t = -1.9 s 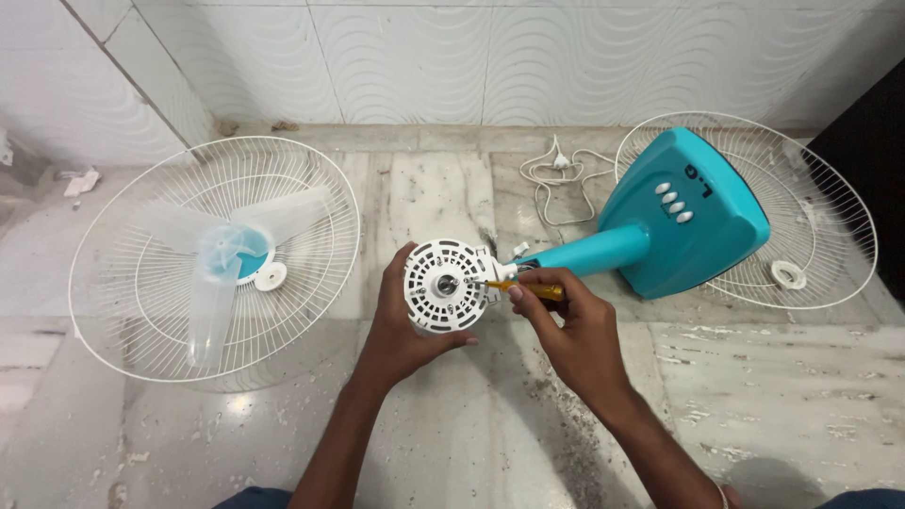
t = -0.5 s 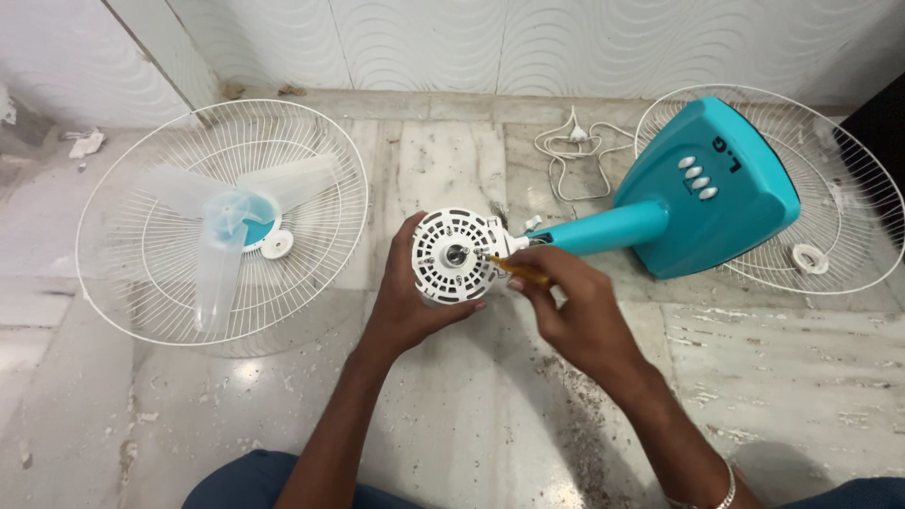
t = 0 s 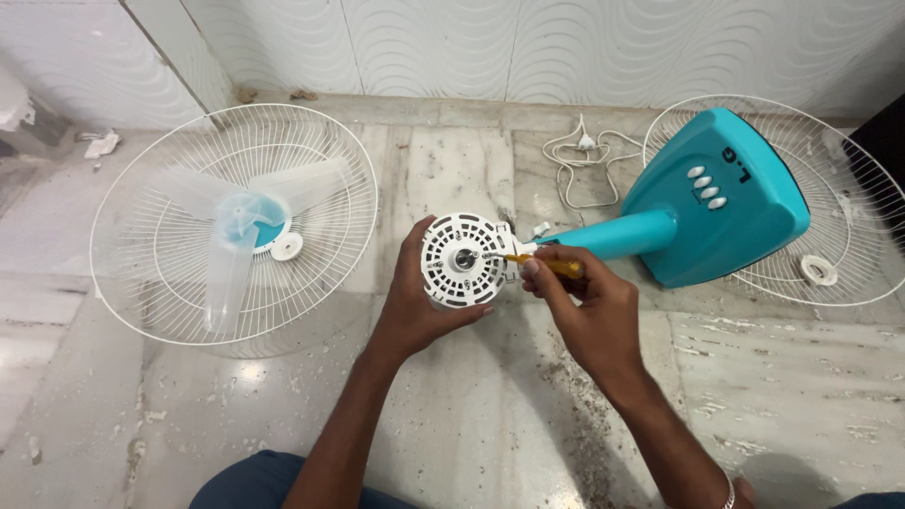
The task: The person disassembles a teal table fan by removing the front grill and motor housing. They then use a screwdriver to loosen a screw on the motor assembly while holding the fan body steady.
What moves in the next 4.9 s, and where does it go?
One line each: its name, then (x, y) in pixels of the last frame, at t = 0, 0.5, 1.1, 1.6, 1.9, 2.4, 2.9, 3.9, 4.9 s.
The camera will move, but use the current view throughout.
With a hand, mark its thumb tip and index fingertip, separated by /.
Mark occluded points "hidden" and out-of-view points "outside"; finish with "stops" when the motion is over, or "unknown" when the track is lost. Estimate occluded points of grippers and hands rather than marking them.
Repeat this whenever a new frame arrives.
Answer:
yellow-handled screwdriver: (537, 263) (535, 265) (503, 263) (550, 252) (532, 264) (532, 265) (522, 266) (532, 266) (530, 269)
right hand: (535, 271)/(538, 250) (529, 274)/(532, 253) (524, 278)/(500, 266) (550, 256)/(550, 242) (528, 268)/(529, 251) (529, 269)/(532, 251) (534, 284)/(518, 263) (530, 273)/(529, 256) (528, 281)/(531, 262)

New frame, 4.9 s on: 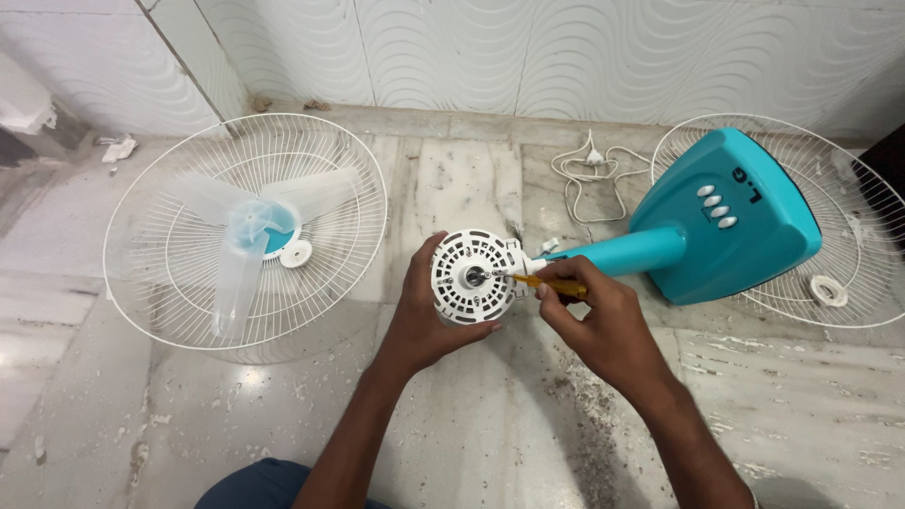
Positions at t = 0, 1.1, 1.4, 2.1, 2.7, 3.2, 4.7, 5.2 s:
yellow-handled screwdriver: (543, 284) (545, 279) (545, 279) (526, 285) (556, 265) (545, 273) (558, 266) (545, 275)
right hand: (541, 296)/(544, 277) (547, 277)/(548, 263) (546, 277)/(546, 263) (525, 299)/(522, 277) (557, 272)/(568, 250) (548, 279)/(556, 261) (559, 271)/(571, 255) (547, 274)/(554, 261)

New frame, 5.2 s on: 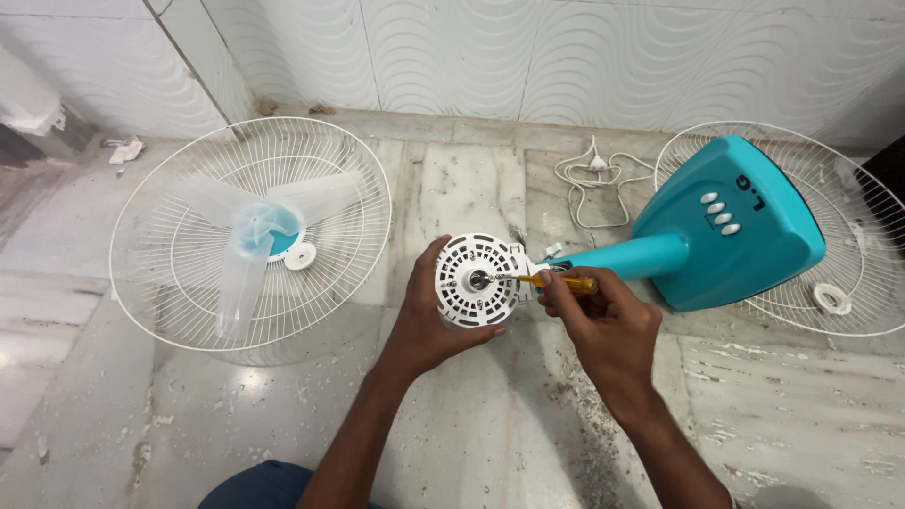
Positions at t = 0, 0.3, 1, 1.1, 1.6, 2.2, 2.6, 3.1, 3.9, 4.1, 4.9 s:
yellow-handled screwdriver: (547, 281) (544, 282) (559, 276) (552, 278) (545, 283) (530, 285) (552, 283) (545, 284) (542, 281) (576, 268) (549, 282)
right hand: (550, 281)/(556, 268) (541, 289)/(551, 270) (558, 283)/(568, 264) (555, 284)/(564, 266) (547, 291)/(555, 273) (559, 298)/(545, 276) (553, 283)/(560, 272) (545, 287)/(552, 276) (559, 295)/(548, 273) (585, 275)/(590, 254) (552, 286)/(562, 268)

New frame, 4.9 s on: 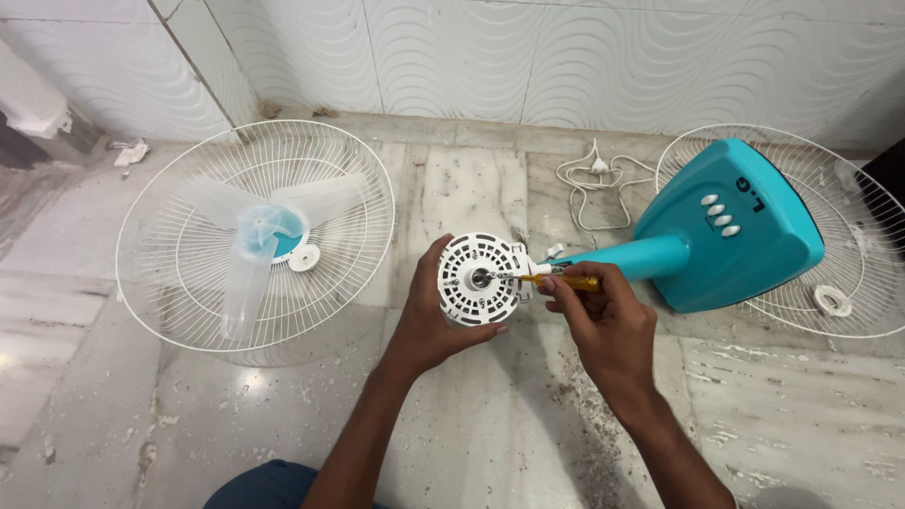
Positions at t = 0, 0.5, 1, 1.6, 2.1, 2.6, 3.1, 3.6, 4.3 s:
yellow-handled screwdriver: (552, 281) (537, 282) (557, 274) (548, 280) (537, 284) (559, 278) (548, 281) (545, 281) (574, 269)
right hand: (554, 285)/(565, 267) (538, 294)/(548, 271) (563, 282)/(574, 263) (550, 286)/(562, 269) (556, 296)/(545, 272) (560, 279)/(574, 266) (550, 286)/(562, 269) (542, 292)/(557, 269) (578, 277)/(593, 254)

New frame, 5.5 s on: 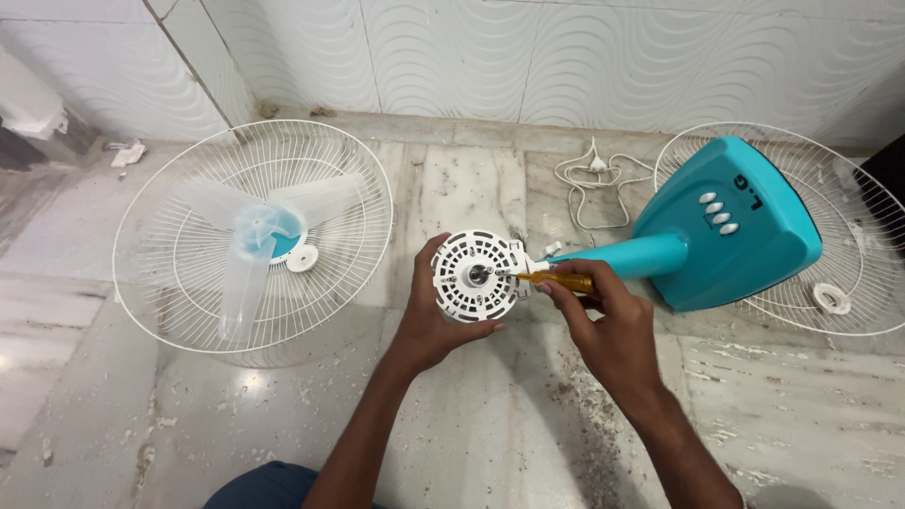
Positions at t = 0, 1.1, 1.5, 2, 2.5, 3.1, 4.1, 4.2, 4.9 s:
yellow-handled screwdriver: (549, 279) (563, 278) (552, 281) (548, 281) (523, 276) (556, 277) (541, 283) (540, 283) (557, 269)
right hand: (549, 287)/(560, 265) (565, 283)/(575, 267) (552, 286)/(560, 272) (548, 287)/(559, 273) (549, 293)/(527, 266) (555, 281)/(567, 266) (537, 293)/(551, 270) (534, 292)/(550, 271) (573, 284)/(563, 263)

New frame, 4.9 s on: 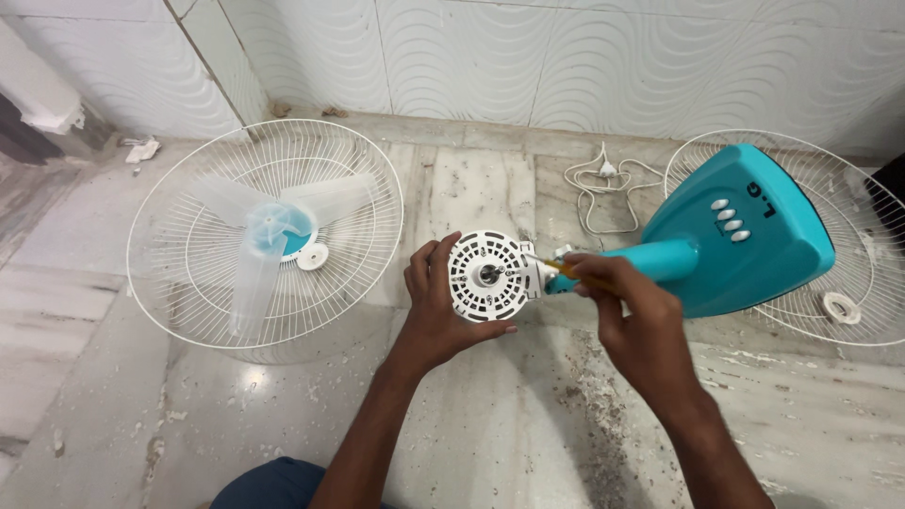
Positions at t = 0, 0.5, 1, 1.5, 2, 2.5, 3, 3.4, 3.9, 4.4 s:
yellow-handled screwdriver: (571, 270) (560, 285) (555, 283) (553, 284) (570, 280) (579, 277) (581, 277) (562, 281) stops
right hand: (587, 285)/(578, 264) (558, 287)/(569, 273) (550, 293)/(565, 273) (557, 300)/(559, 273) (569, 293)/(581, 270) (574, 288)/(589, 267) (573, 286)/(588, 272) (555, 293)/(570, 273) (555, 294)/(570, 275) (548, 296)/(564, 274)

